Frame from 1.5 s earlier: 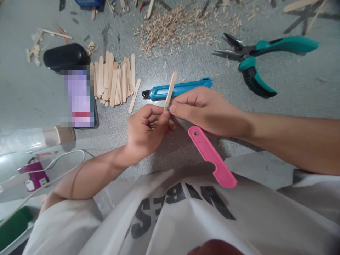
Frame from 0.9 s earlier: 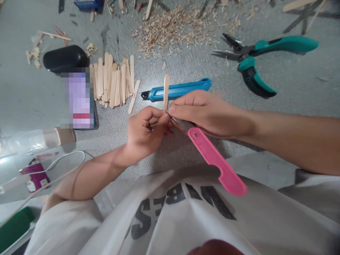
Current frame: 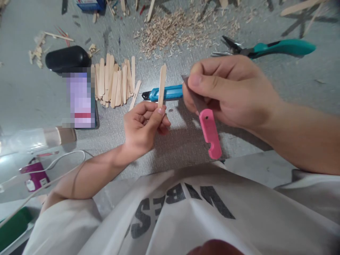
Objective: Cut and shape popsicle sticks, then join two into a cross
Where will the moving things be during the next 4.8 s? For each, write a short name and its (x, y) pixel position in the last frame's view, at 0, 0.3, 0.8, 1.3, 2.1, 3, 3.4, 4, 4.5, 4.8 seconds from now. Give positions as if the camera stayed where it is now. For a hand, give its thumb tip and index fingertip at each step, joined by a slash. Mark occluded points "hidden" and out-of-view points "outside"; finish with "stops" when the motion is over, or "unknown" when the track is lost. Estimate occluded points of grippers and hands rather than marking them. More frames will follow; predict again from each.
wooden popsicle stick: (162, 88) (161, 88) (138, 79) (154, 87) (161, 92) (163, 96) (163, 98) (161, 96) (159, 95) (157, 94)
pink folding knife: (207, 122) (231, 90) (198, 67) hidden hidden (211, 69) stops
blue utility knife: (175, 92) (175, 92) (175, 92) (173, 91) (193, 87) (186, 98) (187, 98) (184, 99) stops
left hand: (168, 102)/(164, 114) (157, 105)/(158, 112) (144, 99)/(148, 116) (153, 110)/(164, 124) (155, 99)/(145, 116) (152, 108)/(149, 118) (153, 110)/(151, 118) stops
right hand: (173, 83)/(203, 99) (192, 53)/(207, 67) (187, 74)/(199, 70) (168, 100)/(166, 91) (177, 98)/(176, 81) (169, 105)/(186, 101) (169, 105)/(193, 104) (167, 108)/(188, 101) (165, 108)/(180, 100) (165, 108)/(180, 99)

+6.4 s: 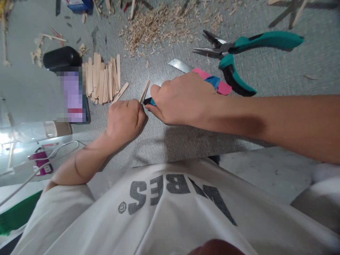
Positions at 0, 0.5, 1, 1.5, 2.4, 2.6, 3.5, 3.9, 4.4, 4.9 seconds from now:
wooden popsicle stick: (144, 94) (144, 92) (143, 99) (149, 102) (151, 103) (151, 103) (151, 103) (151, 104) (149, 101) (149, 97)
blue utility knife: (154, 101) (152, 102) (154, 102) (162, 101) (165, 102) (164, 102) (164, 102) (164, 102) (160, 104) (158, 104)
right hand: (147, 105)/(158, 96) (147, 105)/(156, 97) (147, 106)/(159, 96) (153, 109)/(164, 100) (155, 109)/(168, 100) (155, 108)/(168, 100) (155, 110)/(169, 101) (154, 109)/(168, 101) (153, 108)/(167, 101) (150, 109)/(162, 99)

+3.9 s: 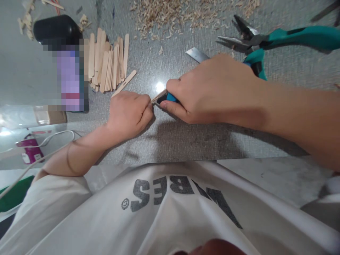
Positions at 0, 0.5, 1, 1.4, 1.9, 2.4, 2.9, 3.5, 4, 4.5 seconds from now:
wooden popsicle stick: (158, 97) (157, 94) (156, 90) (156, 87) (154, 87) (154, 87) (154, 88) (157, 90) (158, 92) (160, 92)
blue utility knife: (172, 97) (168, 99) (165, 99) (163, 99) (162, 98) (161, 96) (164, 93) (169, 93) (173, 93) (172, 95)
left hand: (149, 105)/(142, 115) (148, 106)/(139, 114) (147, 105)/(136, 112) (146, 104)/(138, 111) (146, 104)/(140, 113) (146, 104)/(139, 113) (146, 97)/(136, 110) (148, 94)/(147, 102) (150, 94)/(147, 102) (150, 98)/(148, 103)
right hand: (161, 103)/(176, 96) (161, 103)/(175, 95) (157, 103)/(170, 93) (156, 104)/(165, 90) (156, 103)/(166, 91) (155, 102)/(165, 90) (155, 98)/(168, 90) (159, 96)/(171, 93) (162, 100)/(175, 93) (159, 101)/(171, 95)

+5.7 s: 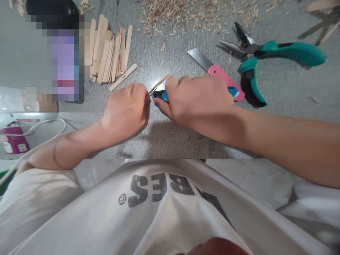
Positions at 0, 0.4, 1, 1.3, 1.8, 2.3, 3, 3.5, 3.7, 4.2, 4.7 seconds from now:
blue utility knife: (165, 95) (167, 94) (169, 93) (171, 94) (170, 94) (170, 94) (168, 93) (169, 90) (171, 92) (174, 93) (177, 91)
left hand: (143, 97)/(142, 103) (146, 99)/(143, 104) (150, 95)/(146, 102) (145, 91)/(144, 99) (147, 92)/(146, 101) (147, 94)/(146, 101) (148, 99)/(146, 104) (148, 95)/(145, 102) (148, 92)/(144, 101) (146, 90)/(143, 99) (148, 92)/(144, 101)

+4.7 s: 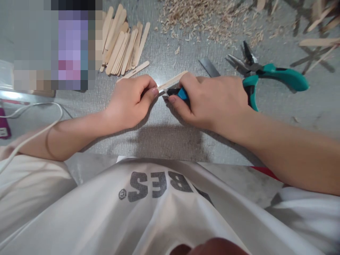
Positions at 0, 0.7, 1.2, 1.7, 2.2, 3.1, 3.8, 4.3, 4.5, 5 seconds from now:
wooden popsicle stick: (172, 82) (174, 78) (176, 79) (177, 78) (179, 79) (170, 75) (165, 75) (164, 70) (168, 71) (172, 82)
blue utility knife: (183, 94) (184, 95) (187, 95) (186, 98) (187, 99) (180, 98) (175, 96) (173, 96) (178, 99) (172, 94)
left hand: (156, 90)/(150, 99) (158, 88)/(152, 100) (162, 92)/(151, 105) (161, 96)/(156, 103) (160, 96)/(161, 104) (158, 96)/(155, 104) (156, 97)/(152, 104) (156, 90)/(154, 107) (157, 93)/(149, 114) (156, 98)/(161, 87)
right hand: (171, 96)/(179, 87) (172, 99)/(178, 86) (169, 99)/(177, 85) (170, 101)/(175, 91) (166, 102)/(178, 93) (167, 99)/(174, 100) (162, 98)/(170, 101) (160, 97)/(170, 92) (163, 100)/(171, 99) (163, 95)/(178, 113)

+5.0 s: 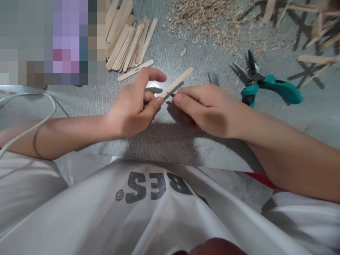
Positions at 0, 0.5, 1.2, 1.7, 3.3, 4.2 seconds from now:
wooden popsicle stick: (176, 84) (169, 97) (174, 95) (174, 95) (174, 97) (173, 98)
blue utility knife: (175, 96) (190, 108) (179, 103) (180, 103) (177, 100) (181, 97)
left hand: (159, 98)/(164, 88) (166, 111)/(173, 82) (171, 110)/(180, 86) (172, 112)/(181, 87) (169, 106)/(178, 87) (168, 112)/(180, 86)
right hand: (166, 96)/(180, 116) (176, 109)/(180, 115) (178, 106)/(188, 123) (177, 105)/(186, 122) (182, 111)/(188, 123) (181, 100)/(194, 114)

